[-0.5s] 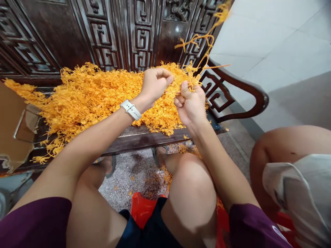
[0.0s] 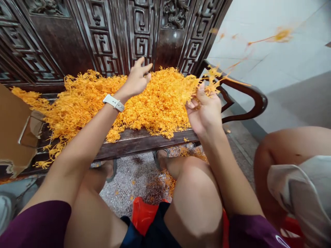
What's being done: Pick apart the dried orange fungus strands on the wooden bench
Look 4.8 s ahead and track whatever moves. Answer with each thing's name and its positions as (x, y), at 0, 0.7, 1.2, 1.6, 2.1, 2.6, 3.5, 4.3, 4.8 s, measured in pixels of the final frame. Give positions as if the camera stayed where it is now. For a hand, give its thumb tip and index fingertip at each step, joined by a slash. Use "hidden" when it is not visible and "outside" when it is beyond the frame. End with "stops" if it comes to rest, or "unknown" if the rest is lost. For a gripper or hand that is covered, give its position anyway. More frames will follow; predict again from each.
branching sprig of orange fungus strands: (207, 81) (201, 79) (218, 72) (192, 105) (168, 135) (167, 138) (168, 90) (153, 99) (132, 95)
left hand: (159, 70)/(154, 71) (187, 85)/(183, 82) (190, 69)/(187, 65) (161, 47)/(155, 52) (155, 91)/(146, 93) (178, 127)/(168, 128) (178, 104)/(172, 106) (157, 100)/(153, 107) (132, 90)/(134, 97)
right hand: (200, 77)/(201, 87) (198, 83)/(191, 93) (199, 75)/(204, 85) unknown

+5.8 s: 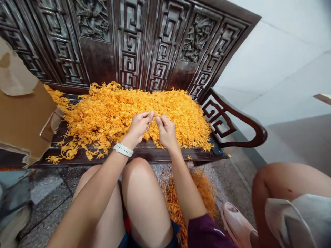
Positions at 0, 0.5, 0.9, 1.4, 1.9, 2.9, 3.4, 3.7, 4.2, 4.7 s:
branching sprig of orange fungus strands: (154, 112) (139, 105) (153, 114) (168, 124) (161, 124) (166, 121) (163, 116) (156, 105) (150, 94) (159, 102)
left hand: (156, 111)/(154, 118) (137, 102)/(137, 107) (149, 112)/(149, 118) (159, 122)/(163, 121) (156, 122)/(157, 122) (159, 119)/(162, 115) (160, 114)/(162, 117) (154, 107)/(151, 100) (144, 101)/(154, 103) (154, 108)/(155, 112)
right hand: (155, 116)/(158, 126) (173, 134)/(168, 142) (165, 131)/(166, 134) (166, 123)/(167, 122) (181, 127)/(180, 132) (170, 134)/(172, 134) (166, 247)/(160, 234) (203, 144)/(168, 141) (162, 130)/(160, 126) (163, 119)/(169, 115)

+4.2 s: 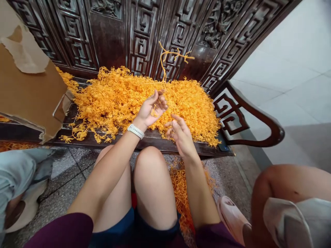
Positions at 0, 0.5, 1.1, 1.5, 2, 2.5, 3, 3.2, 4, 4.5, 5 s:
branching sprig of orange fungus strands: (163, 83) (172, 92) (164, 105) (157, 108) (149, 105) (133, 95) (146, 91) (154, 103) (131, 96) (173, 148) hidden
left hand: (156, 90)/(166, 93) (166, 98)/(166, 102) (159, 94)/(159, 99) (157, 98)/(155, 101) (147, 99)/(144, 97) (131, 90)/(132, 85) (143, 86)/(146, 85) (154, 93)/(156, 93) (129, 87)/(128, 86) (185, 143)/(189, 135) (136, 126)/(135, 119)
right hand: (173, 121)/(170, 117) (174, 110)/(180, 107) (178, 121)/(178, 130) (175, 126)/(176, 135) (166, 127)/(166, 138) (151, 141)/(156, 147) (158, 116)/(153, 118) (156, 115)/(157, 117) (174, 116)/(163, 119) (181, 136)/(176, 144) (185, 192)/(182, 191)

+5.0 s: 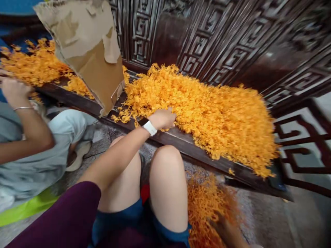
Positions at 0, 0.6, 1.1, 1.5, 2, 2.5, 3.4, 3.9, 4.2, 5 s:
tangled bunch of orange fungus strands: hidden (162, 121) (193, 104) (213, 98) (244, 92) outside (188, 148) (195, 152) (206, 149) (206, 130)
left hand: (174, 126)/(173, 120) (152, 109)/(158, 103) (168, 105)/(166, 94) (179, 102)/(175, 98) (176, 117)/(171, 111) (175, 114)/(165, 112) (193, 134)/(198, 128) (193, 134)/(198, 133) (196, 134)/(210, 128) (218, 123)/(210, 128)
right hand: (212, 215)/(206, 212) (164, 116)/(164, 109) (190, 104)/(192, 102) (209, 104)/(215, 96) (244, 90)/(257, 91) outside (196, 149)/(191, 127) (208, 148)/(203, 133) (221, 143)/(219, 137) (253, 128)/(248, 126)

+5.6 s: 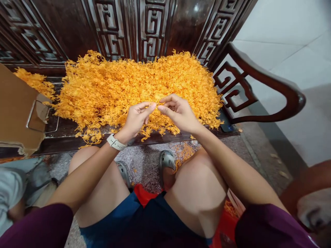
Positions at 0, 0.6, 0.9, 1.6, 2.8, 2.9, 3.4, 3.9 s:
tangled bunch of orange fungus strands: (154, 116) (150, 119) (148, 120) (132, 112) (141, 122) (143, 122) (130, 106) (133, 109)
left hand: (158, 104)/(156, 109) (154, 101)/(148, 112) (154, 102)/(149, 112) (131, 89)/(130, 91) (141, 92)/(139, 113) (145, 100)/(141, 118) (133, 93)/(122, 101) (136, 95)/(123, 104)
right hand: (158, 104)/(160, 103) (158, 112)/(152, 107) (155, 118)/(151, 123) (156, 110)/(142, 123) (149, 113)/(158, 124) (160, 96)/(164, 111) outside/(171, 220) (135, 132)/(125, 126)

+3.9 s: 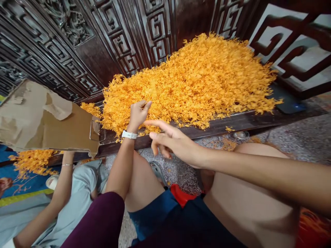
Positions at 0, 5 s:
left hand: (153, 101)/(143, 112) (163, 109)/(157, 111)

